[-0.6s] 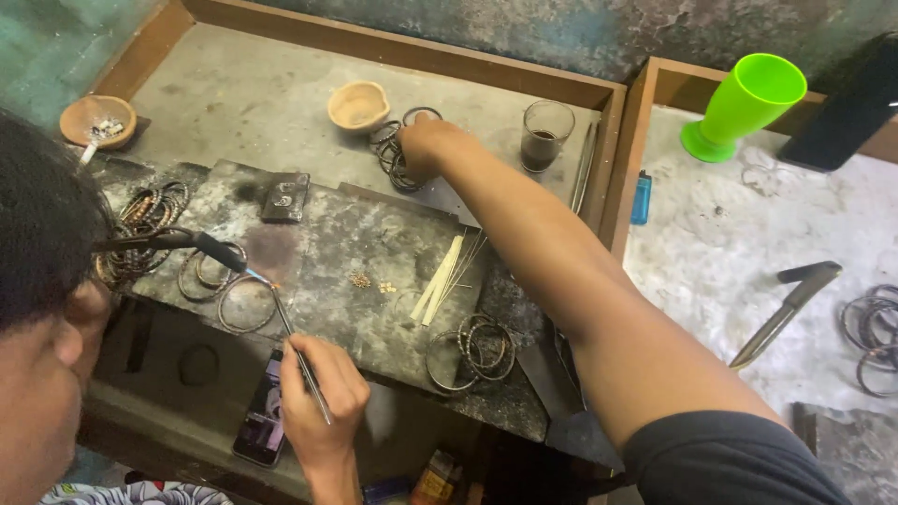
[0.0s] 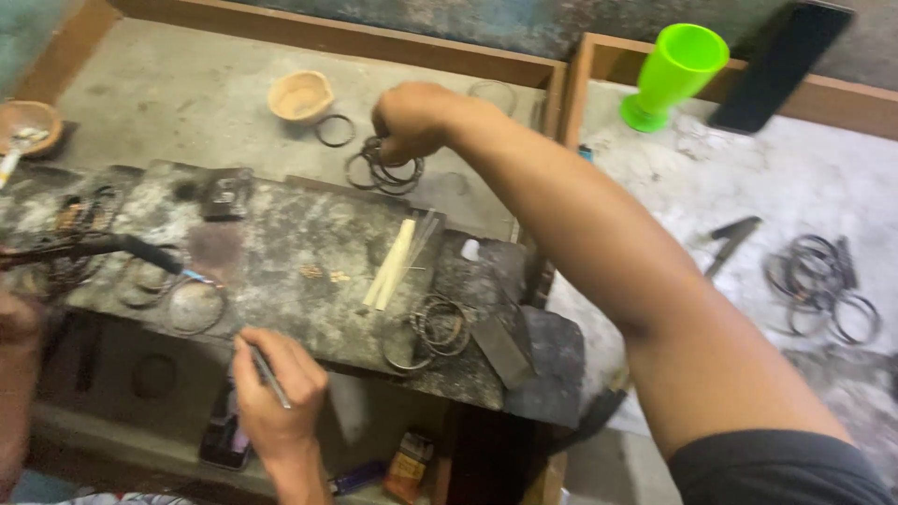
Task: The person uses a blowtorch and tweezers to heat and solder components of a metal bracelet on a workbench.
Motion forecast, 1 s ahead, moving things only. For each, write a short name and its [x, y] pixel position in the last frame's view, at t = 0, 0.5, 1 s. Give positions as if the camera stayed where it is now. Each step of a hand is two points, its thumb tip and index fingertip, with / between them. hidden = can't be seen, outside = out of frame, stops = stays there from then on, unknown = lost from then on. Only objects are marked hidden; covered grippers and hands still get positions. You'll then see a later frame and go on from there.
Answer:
bunch of dark metal bracelets: [390, 164] [842, 218] [868, 294]
left hand: [213, 358]/[215, 347] [234, 342]/[229, 346] [251, 343]/[248, 340]
right hand: [392, 155]/[398, 148] [877, 217]/[859, 206] [841, 299]/[894, 277]

